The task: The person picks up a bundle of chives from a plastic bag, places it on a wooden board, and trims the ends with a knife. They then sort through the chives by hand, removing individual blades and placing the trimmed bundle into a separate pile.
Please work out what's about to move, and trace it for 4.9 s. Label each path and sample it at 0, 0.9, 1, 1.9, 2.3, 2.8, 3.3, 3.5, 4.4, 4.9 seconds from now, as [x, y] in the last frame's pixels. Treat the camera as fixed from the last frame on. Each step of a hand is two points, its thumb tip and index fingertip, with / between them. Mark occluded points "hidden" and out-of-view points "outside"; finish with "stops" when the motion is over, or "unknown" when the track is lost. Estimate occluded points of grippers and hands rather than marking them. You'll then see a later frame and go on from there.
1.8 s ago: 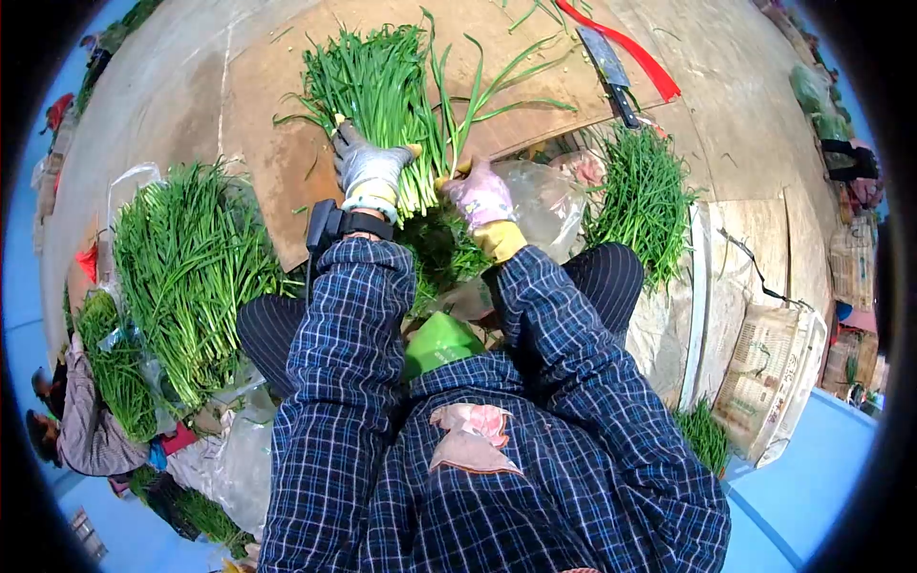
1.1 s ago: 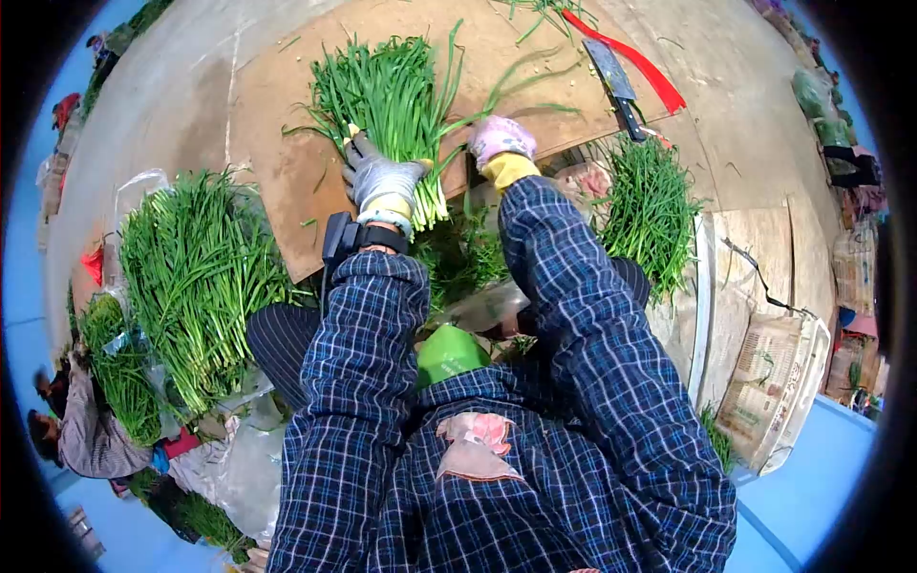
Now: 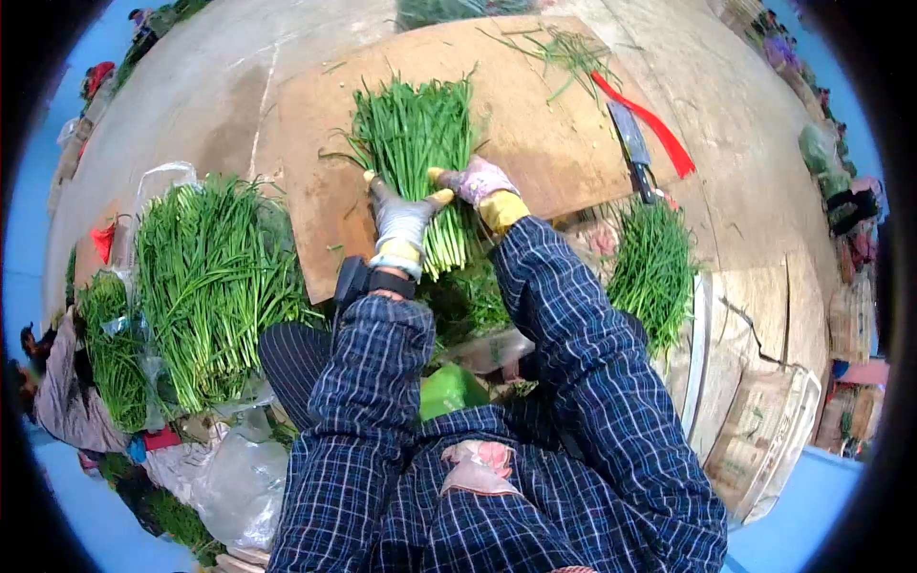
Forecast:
neat bundle of green chives: [418, 160] [455, 70] [495, 66] [428, 176] stops
left hand: [439, 191]/[369, 171] [444, 195]/[426, 136] [385, 120]/[426, 109] [222, 349]/[187, 348] [229, 348]/[197, 344] [213, 356]/[192, 349] [223, 353]/[210, 352] [240, 347]/[224, 340] [231, 332]/[259, 334] [241, 312]/[256, 296]
right hand: [436, 170]/[465, 167] [453, 174]/[439, 151] [481, 186]/[469, 164] [430, 160]/[447, 128] [190, 305]/[185, 268] [164, 272]/[167, 254] [262, 292]/[301, 286] [261, 302]/[286, 290] [260, 279]/[262, 296] [213, 260]/[252, 257]

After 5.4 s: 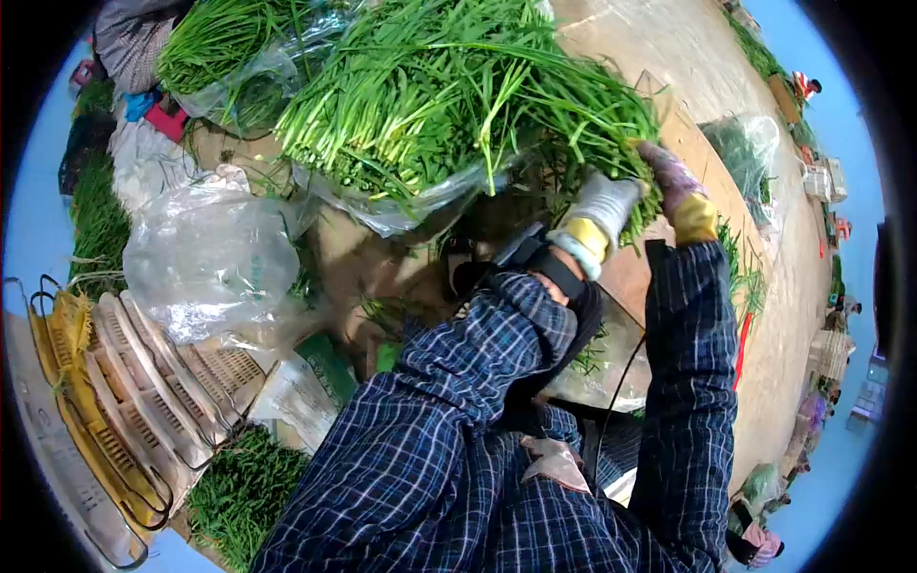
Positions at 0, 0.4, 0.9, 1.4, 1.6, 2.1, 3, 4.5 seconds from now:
large loose bundle of chives: [602, 129] [654, 186] [667, 225] [663, 236] [647, 227] [672, 225] [672, 231] [664, 218]
left hand: [638, 178]/[612, 170] [666, 266]/[646, 242] [662, 286]/[642, 248] [626, 285]/[616, 249] [626, 285]/[624, 260] [632, 299]/[647, 238] [621, 265]/[635, 221] [651, 229]/[645, 195]
right hand: [647, 162]/[636, 143] [670, 268]/[677, 239] [684, 280]/[672, 274] [687, 293]/[687, 290] [689, 297]/[689, 296] [661, 270]/[667, 269] [729, 226]/[726, 219] [633, 264]/[647, 275]

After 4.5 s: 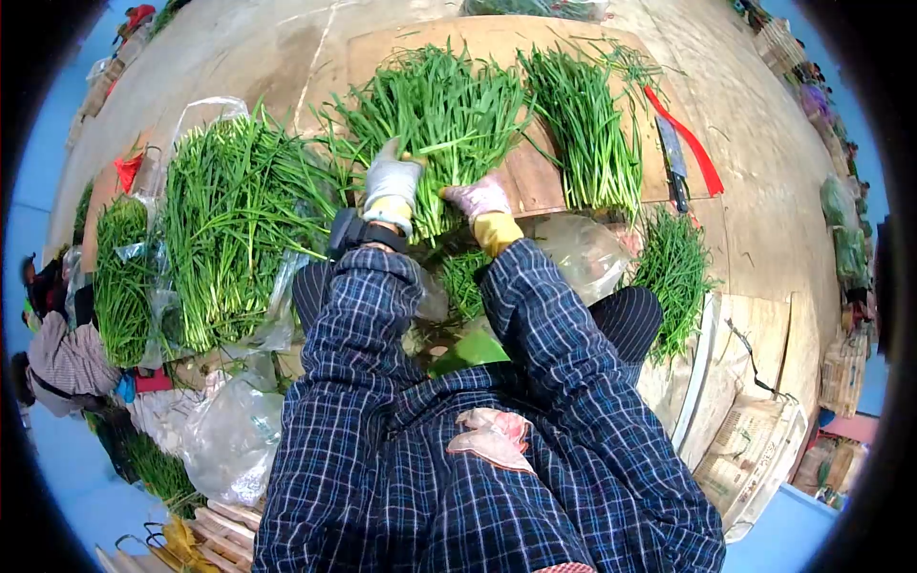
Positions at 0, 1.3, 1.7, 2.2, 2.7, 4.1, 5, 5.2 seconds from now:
large loose bundle of chives: [430, 129] [445, 134] [445, 134] [445, 134] [434, 128] [387, 136] stops
handful of long chives: hidden hidden hidden hidden [493, 132] [497, 106] [474, 133] [476, 146]
left hand: [420, 154]/[393, 137] [459, 191]/[464, 196] [437, 176]/[442, 173] [489, 309]/[460, 282] [435, 197]/[418, 151] [452, 196]/[462, 186] [475, 156]/[515, 153] [476, 177]/[514, 173]
right hand: [448, 188]/[484, 176] [488, 218]/[495, 212] [489, 250]/[496, 250] [536, 240]/[546, 231] [488, 192]/[530, 151] [533, 147]/[555, 107] [516, 218]/[550, 161] [509, 261]/[541, 209]

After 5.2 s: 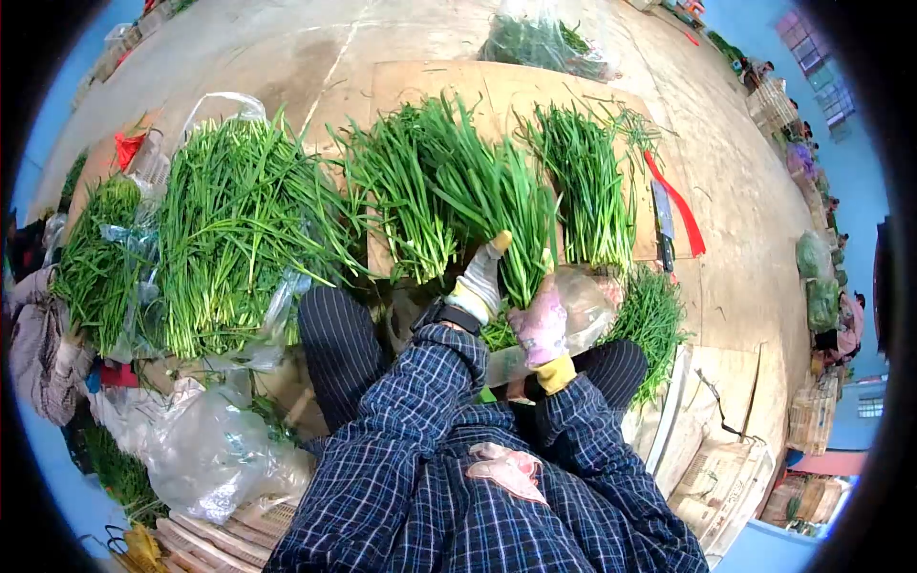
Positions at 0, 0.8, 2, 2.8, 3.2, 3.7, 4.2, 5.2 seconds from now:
handful of long chives: [502, 198] [557, 104] [530, 104] [516, 126] [509, 119] [546, 144] [526, 168] [512, 158]
left hand: [506, 230]/[535, 229] [572, 201]/[564, 146] [537, 130]/[529, 106] [538, 134]/[507, 105] [546, 140]/[522, 93] [563, 169]/[544, 143] [534, 185]/[524, 183] [526, 212]/[466, 170]
right hand: [515, 309]/[550, 263] [561, 196]/[554, 162] [660, 89]/[668, 53] [504, 45]/[478, 12] [523, 77]/[494, 55] [545, 43]/[526, 29] [498, 86]/[498, 69] [490, 36]/[488, 53]

